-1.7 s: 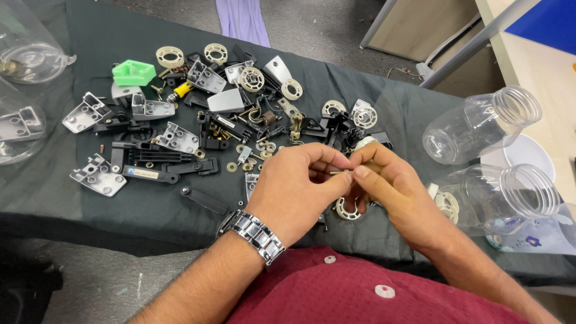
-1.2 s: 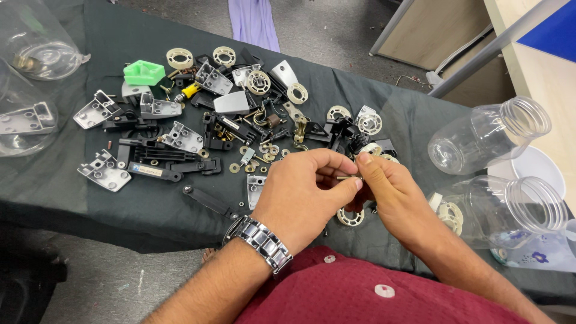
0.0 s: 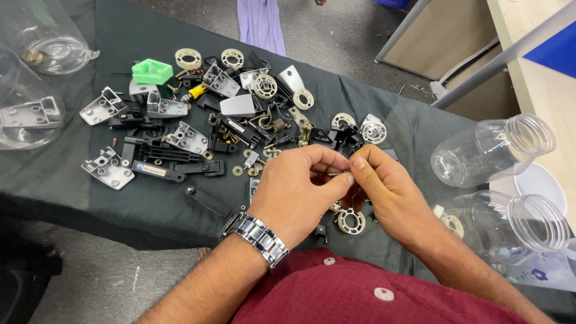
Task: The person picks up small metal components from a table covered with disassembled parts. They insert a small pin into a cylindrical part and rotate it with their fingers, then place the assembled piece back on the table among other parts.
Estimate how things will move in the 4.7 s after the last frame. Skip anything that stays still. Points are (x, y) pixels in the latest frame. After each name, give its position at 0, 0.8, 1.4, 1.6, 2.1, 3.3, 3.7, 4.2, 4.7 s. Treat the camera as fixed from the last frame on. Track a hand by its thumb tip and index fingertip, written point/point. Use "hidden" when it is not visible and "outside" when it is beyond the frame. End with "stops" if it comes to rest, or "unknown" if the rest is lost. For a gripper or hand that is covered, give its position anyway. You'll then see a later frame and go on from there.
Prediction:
metal bolt with a nut on it: (337, 174) (290, 164) (261, 153) (255, 149) (249, 143) (262, 146) (270, 153) (277, 156) (277, 162)
left hand: (351, 176)/(347, 168) (293, 166)/(296, 159) (262, 155)/(267, 148) (254, 152)/(258, 143) (245, 146)/(250, 138) (255, 148)/(265, 140) (269, 155)/(277, 139) (278, 158)/(287, 132) (282, 167)/(286, 142)
right hand: (359, 159)/(348, 177) (311, 150)/(305, 168) (286, 144)/(280, 159) (277, 139)/(272, 159) (274, 144)/(267, 159) (290, 138)/(276, 170) (292, 144)/(278, 167) (299, 149)/(289, 173) (301, 158)/(293, 177)

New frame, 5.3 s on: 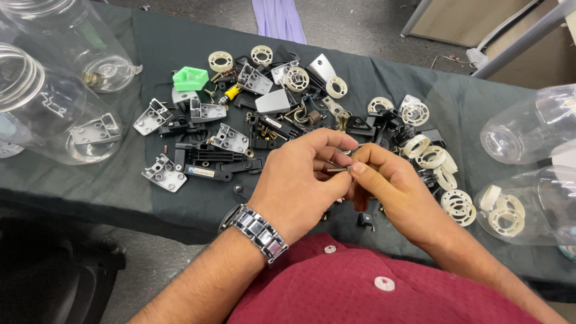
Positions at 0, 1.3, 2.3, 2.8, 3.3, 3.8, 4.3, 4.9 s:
metal bolt with a nut on it: (338, 169) (332, 176) (328, 170) (316, 163) (132, 179) outside outside hidden
left hand: (351, 174)/(352, 149) (347, 177)/(344, 147) (341, 176)/(335, 143) (318, 173)/(320, 156) (103, 188)/(120, 174) outside outside outside
right hand: (359, 164)/(354, 181) (349, 164)/(349, 186) (348, 158)/(344, 181) (330, 151)/(319, 177) (150, 192)/(161, 188) outside outside outside

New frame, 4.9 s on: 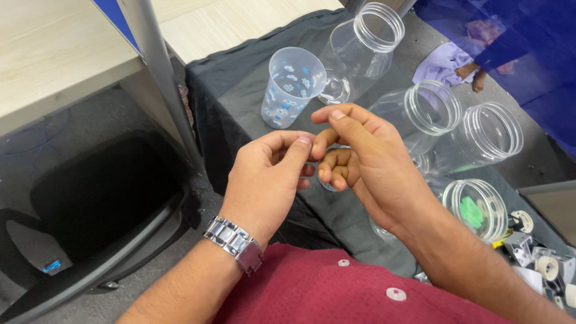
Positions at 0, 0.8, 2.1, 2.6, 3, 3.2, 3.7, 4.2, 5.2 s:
small silver bolt: outside outside outside outside (568, 311) (546, 290) (522, 261) (517, 263) (552, 287)
left hand: (306, 137)/(317, 144) (406, 224)/(408, 225) outside outside (533, 295)/(524, 288) (527, 271)/(518, 265) (499, 217)/(495, 220) (473, 211)/(475, 215) (558, 259)/(544, 256)
right hand: (338, 114)/(317, 121) (430, 229)/(411, 227) outside outside (575, 322)/(562, 311) (561, 303)/(546, 291) (535, 270)/(524, 264) (531, 270)/(518, 263) (564, 296)/(552, 287)

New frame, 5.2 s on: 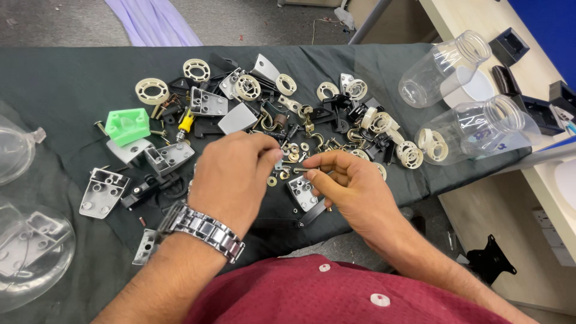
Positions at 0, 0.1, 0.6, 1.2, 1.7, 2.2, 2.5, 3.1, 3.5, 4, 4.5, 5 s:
small silver bolt: (301, 169) (309, 165) (334, 173) (370, 177) (382, 185) (374, 185) (370, 185) (371, 192) (386, 191) (404, 190) hidden hidden
small metal nut: hidden (301, 163) (325, 172) hidden hidden hidden (364, 186) (368, 192) hidden hidden hidden hidden
left hand: (278, 151)/(273, 151) (297, 162)/(294, 157) (320, 175)/(317, 170) (378, 185)/(370, 184) (381, 186)/(372, 186) (370, 188)/(363, 186) (364, 188)/(359, 189) (369, 193)/(363, 193) (386, 204)/(381, 201) (407, 199)/(399, 193) stops
right hand: (310, 175)/(303, 168) (316, 170)/(311, 162) (332, 178)/(327, 169) (371, 170)/(365, 184) (379, 192)/(372, 184) (367, 174)/(363, 189) (365, 193)/(362, 186) (369, 201)/(367, 190) (382, 189)/(375, 199) (406, 181)/(390, 196) (392, 182)/(384, 197) (389, 175)/(382, 196)

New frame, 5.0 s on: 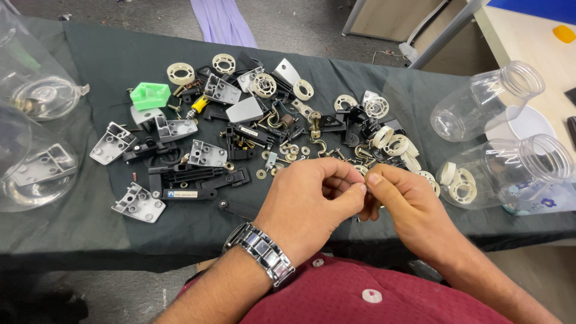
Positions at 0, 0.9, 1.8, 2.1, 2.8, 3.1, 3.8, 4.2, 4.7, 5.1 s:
small silver bolt: hidden hidden (377, 189) (379, 190) (385, 194) (387, 196) (379, 186) (375, 185) (378, 182) (380, 183)
left hand: (364, 190)/(361, 188) (365, 186)/(361, 185) (368, 185)/(366, 175) (375, 192)/(374, 187) (381, 196)/(379, 191) (377, 191)/(377, 187) (368, 183)/(367, 179) (367, 182)/(370, 174) (366, 180)/(366, 175) (371, 183)/(375, 176)
right hand: (368, 174)/(360, 198) (371, 189)/(367, 186) (376, 194)/(376, 187) (385, 181)/(372, 203) (386, 184)/(372, 205) (378, 202)/(380, 195) (383, 189)/(375, 181) (384, 179)/(372, 193) (377, 186)/(370, 187) (383, 184)/(374, 204)

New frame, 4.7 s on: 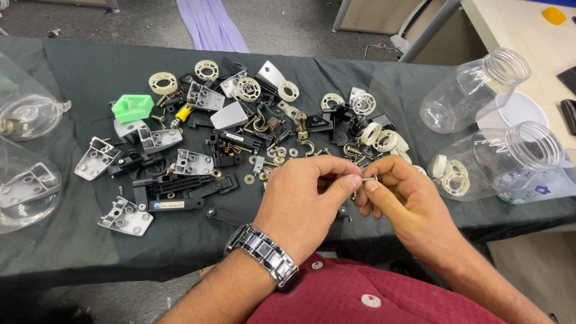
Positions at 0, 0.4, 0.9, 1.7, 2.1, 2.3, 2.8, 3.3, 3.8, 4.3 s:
small silver bolt: (368, 179) (370, 181) (372, 183) (366, 185) hidden hidden hidden hidden hidden (349, 180)
left hand: (354, 179)/(354, 173) (359, 181)/(363, 174) (359, 187)/(362, 178) (354, 185)/(359, 177) (356, 189)/(360, 182) (356, 188)/(359, 180) (358, 186)/(360, 180) (349, 185)/(353, 176) (353, 191)/(357, 180) (354, 186)/(356, 175)
right hand: (368, 184)/(362, 184) (374, 181)/(367, 202) (381, 173)/(362, 191) (375, 174)/(361, 185) (369, 183)/(363, 185) (369, 174)/(361, 188) (367, 178)/(359, 184) (362, 185)/(358, 181) (365, 175)/(357, 194) (363, 184)/(358, 184)

